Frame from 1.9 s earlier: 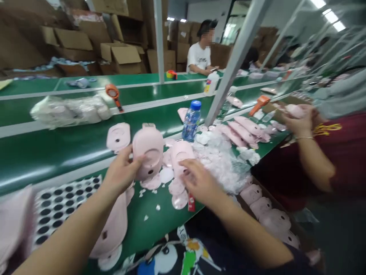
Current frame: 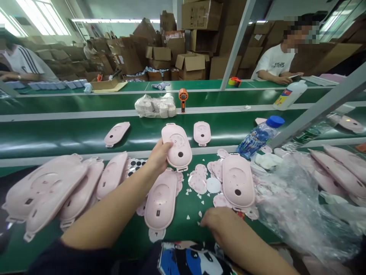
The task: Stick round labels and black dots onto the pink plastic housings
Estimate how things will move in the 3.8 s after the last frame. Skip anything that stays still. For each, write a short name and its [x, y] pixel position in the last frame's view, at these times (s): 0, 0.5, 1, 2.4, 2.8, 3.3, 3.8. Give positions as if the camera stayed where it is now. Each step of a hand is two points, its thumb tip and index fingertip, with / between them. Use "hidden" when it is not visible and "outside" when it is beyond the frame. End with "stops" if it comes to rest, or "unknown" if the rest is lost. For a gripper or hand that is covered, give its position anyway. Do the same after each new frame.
pink plastic housing: [177, 146] [165, 121] [191, 135] stops
pink plastic housing: [117, 134] [117, 134] [136, 121] [182, 194] [182, 193] [165, 143] [166, 138]
round pink label: [178, 142] [166, 120] [191, 134] stops
round pink label: hidden hidden hidden [190, 193] [188, 195] [170, 140] [170, 135]
left hand: [174, 144]/[172, 136] [168, 116]/[166, 115] [135, 110]/[132, 109] [179, 201]/[171, 170] [179, 200]/[169, 171] [173, 144]/[166, 132] [163, 158]/[155, 163]
right hand: [214, 225]/[203, 230] [207, 218]/[191, 213] [214, 201]/[203, 197] [191, 192]/[195, 162] [192, 200]/[199, 163] [201, 198]/[208, 166] [210, 215]/[202, 205]

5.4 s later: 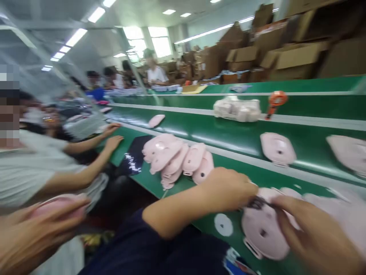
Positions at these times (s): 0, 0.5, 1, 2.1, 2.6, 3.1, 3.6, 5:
pink plastic housing: [265, 228] [265, 228] [277, 215] [295, 188] [296, 184] [295, 184] [292, 180] [252, 186]
sheet of black dots: [257, 202] [233, 186] [217, 176] stops
black dot sticker: hidden hidden [285, 229] [309, 223] [309, 223] [307, 222] [306, 224] [250, 205]

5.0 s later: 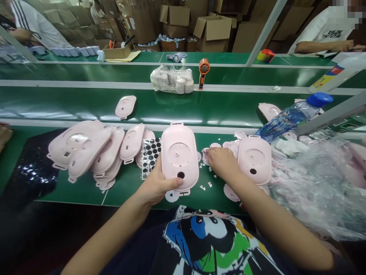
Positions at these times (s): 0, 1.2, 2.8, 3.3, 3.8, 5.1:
pink plastic housing: [180, 157] [196, 159] [239, 89] [269, 123] stops
pink plastic housing: [125, 106] [125, 106] [125, 106] [138, 101] [148, 97] hidden
sheet of black dots: [150, 157] [150, 157] [150, 157] [150, 157] [150, 157] [210, 180]
black dot sticker: [181, 175] [198, 180] [245, 90] [277, 126] stops
round pink label: [207, 157] [205, 156] [202, 102] [208, 106] stops
left hand: [184, 179]/[173, 147] [200, 179]/[187, 149] [202, 96]/[198, 97] unknown
right hand: [209, 154]/[205, 152] [205, 167]/[205, 167] [221, 185]/[215, 186] [220, 187]/[212, 186] [189, 191]/[183, 191] [217, 159]/[212, 150]

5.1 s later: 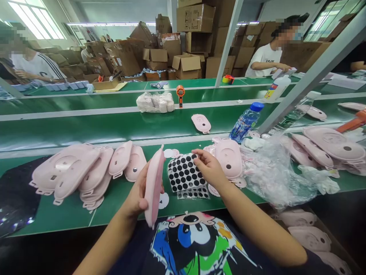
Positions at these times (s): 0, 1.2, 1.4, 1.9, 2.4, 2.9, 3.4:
pink plastic housing: hidden [182, 171] [176, 163] [168, 162] [167, 162] [168, 161] [168, 159]
sheet of black dots: [186, 173] [180, 195] stops
black dot sticker: hidden [197, 159] [189, 171] [182, 180] [182, 181] [183, 181] [183, 177]
right hand: [195, 159]/[191, 154] [199, 160]/[194, 153] [193, 171]/[191, 168] [189, 181]/[188, 182] [189, 182]/[190, 184] [189, 181]/[191, 183] [189, 177]/[191, 179]

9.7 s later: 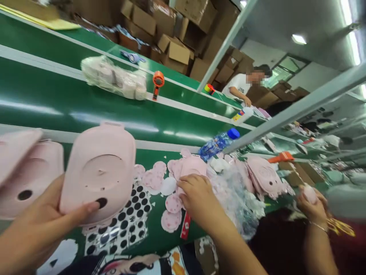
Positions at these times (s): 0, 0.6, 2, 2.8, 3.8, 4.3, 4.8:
pink plastic housing: [98, 173] [118, 186] [140, 208] [146, 206] [121, 115] [139, 124] [139, 124]
pink plastic housing: hidden hidden outside outside outside [36, 114] [78, 134]
black dot sticker: [101, 203] [118, 212] [126, 258] [132, 254] [123, 122] [131, 122] [131, 122]
round pink label: hidden hidden [138, 214] [144, 218] [122, 113] [139, 122] [139, 122]
left hand: [109, 189]/[97, 171] [118, 205]/[114, 175] [135, 207]/[137, 187] [135, 211]/[135, 192] [126, 113]/[123, 111] unknown
right hand: [182, 190]/[176, 184] [175, 181]/[170, 178] [154, 212]/[147, 198] unknown

